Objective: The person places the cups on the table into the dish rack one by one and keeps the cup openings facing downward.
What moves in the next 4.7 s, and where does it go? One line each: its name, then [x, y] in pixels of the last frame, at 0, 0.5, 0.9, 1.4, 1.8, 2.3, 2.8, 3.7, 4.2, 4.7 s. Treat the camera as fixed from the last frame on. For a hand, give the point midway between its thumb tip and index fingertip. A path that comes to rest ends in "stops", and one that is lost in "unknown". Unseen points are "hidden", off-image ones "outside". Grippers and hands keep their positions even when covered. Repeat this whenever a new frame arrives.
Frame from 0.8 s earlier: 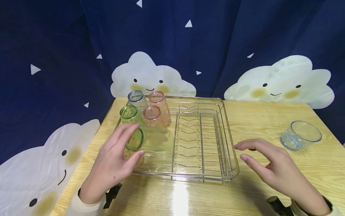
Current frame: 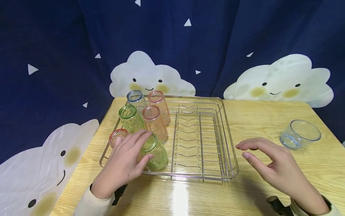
short blue transparent cup: [299, 135] [299, 135] [299, 135] [299, 135] [299, 135] [299, 135] [299, 135] [292, 135] [287, 132] [283, 124]
left hand: [154, 144] [153, 142] [156, 139] [164, 144] [163, 144] [162, 144] [161, 144] [161, 145] [163, 144] [164, 145]
right hand: [242, 152] [241, 152] [245, 147] [260, 137] [277, 127] [292, 124] [293, 130] [294, 132] [295, 127] [294, 124]

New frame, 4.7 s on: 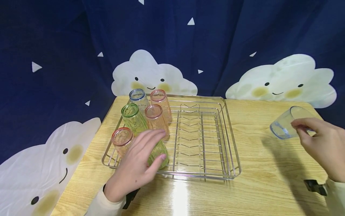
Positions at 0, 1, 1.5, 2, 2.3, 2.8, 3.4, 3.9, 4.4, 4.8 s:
short blue transparent cup: [289, 124] [272, 125] [245, 132] [228, 143] [216, 150] [209, 149] [202, 139] [200, 136] [197, 128] [201, 118]
left hand: [167, 144] [176, 146] [181, 149] [192, 150] [196, 151] [198, 155] [190, 144] [190, 140] [192, 127] [199, 113]
right hand: [297, 124] [289, 130] [262, 141] unknown

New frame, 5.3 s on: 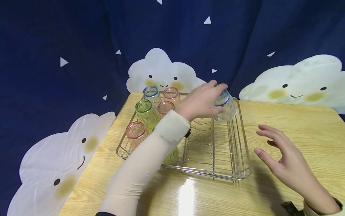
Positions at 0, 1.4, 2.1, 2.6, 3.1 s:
short blue transparent cup: [224, 106] [225, 113] [224, 112] [225, 113] [225, 116]
left hand: [227, 97] [226, 105] [228, 104] [230, 105] [231, 109]
right hand: [258, 141] [259, 141] [263, 140] [263, 140] [265, 142]

